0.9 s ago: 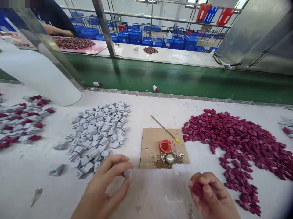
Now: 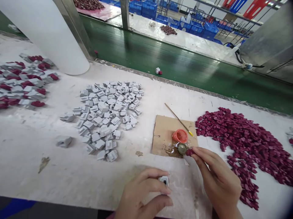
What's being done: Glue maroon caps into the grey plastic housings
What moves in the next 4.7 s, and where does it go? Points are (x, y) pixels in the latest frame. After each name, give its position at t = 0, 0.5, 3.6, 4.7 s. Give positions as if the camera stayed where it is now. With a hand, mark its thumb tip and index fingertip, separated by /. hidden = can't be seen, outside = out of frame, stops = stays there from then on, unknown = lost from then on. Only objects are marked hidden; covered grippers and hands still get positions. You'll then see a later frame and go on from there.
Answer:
grey plastic housing: (164, 181) (160, 173) (134, 46) (134, 46)
maroon cap: (190, 152) (182, 148) (142, 45) (142, 45)
grey plastic housing: hidden hidden (128, 174) (163, 178)
left hand: (166, 197)/(169, 197) (167, 182)/(169, 175) (129, 176)/(134, 161) (163, 180)/(167, 179)
right hand: (196, 157)/(192, 152) (191, 153)/(185, 149) unknown

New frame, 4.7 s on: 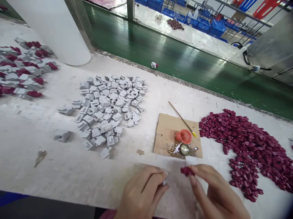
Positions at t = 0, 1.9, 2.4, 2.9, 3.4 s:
grey plastic housing: (164, 178) (173, 71) stops
maroon cap: (187, 172) (177, 73) stops
grey plastic housing: hidden hidden (123, 140) (162, 188) (167, 192)
maroon cap: hidden hidden hidden (208, 173) (205, 161)
left hand: (165, 181)/(169, 180) (181, 89)/(176, 83) (137, 138)/(134, 132) (161, 203)/(158, 182) (170, 201)/(170, 187)
right hand: (192, 176)/(191, 170) (211, 143)/(213, 138) unknown

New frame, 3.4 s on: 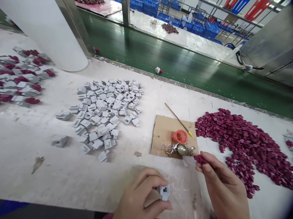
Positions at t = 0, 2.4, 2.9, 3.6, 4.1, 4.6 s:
grey plastic housing: (164, 192) (184, 75) (170, 74) stops
maroon cap: (200, 159) (190, 76) (173, 73) stops
grey plastic housing: hidden hidden hidden (152, 169) (161, 177) (160, 180)
maroon cap: hidden hidden hidden (212, 176) (189, 153) (187, 145)
left hand: (168, 201)/(167, 187) (190, 83)/(188, 75) (187, 82)/(183, 76) (148, 162)/(155, 164) (160, 183)/(167, 172) (162, 187)/(171, 173)
right hand: (201, 163)/(201, 155) (244, 203)/(247, 197) unknown

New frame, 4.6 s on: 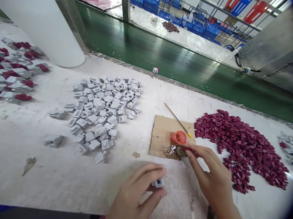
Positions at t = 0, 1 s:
maroon cap: (186, 146) (170, 182)
left hand: (160, 189)/(170, 175) (167, 183)/(162, 179)
right hand: (191, 154)/(188, 146) (174, 184)/(174, 183)

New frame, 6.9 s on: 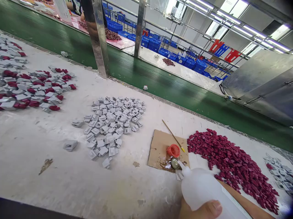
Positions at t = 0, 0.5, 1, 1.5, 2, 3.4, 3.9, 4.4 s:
white plastic glue bottle: hidden hidden (203, 150) (109, 67) (100, 76) (100, 76) (100, 76) hidden

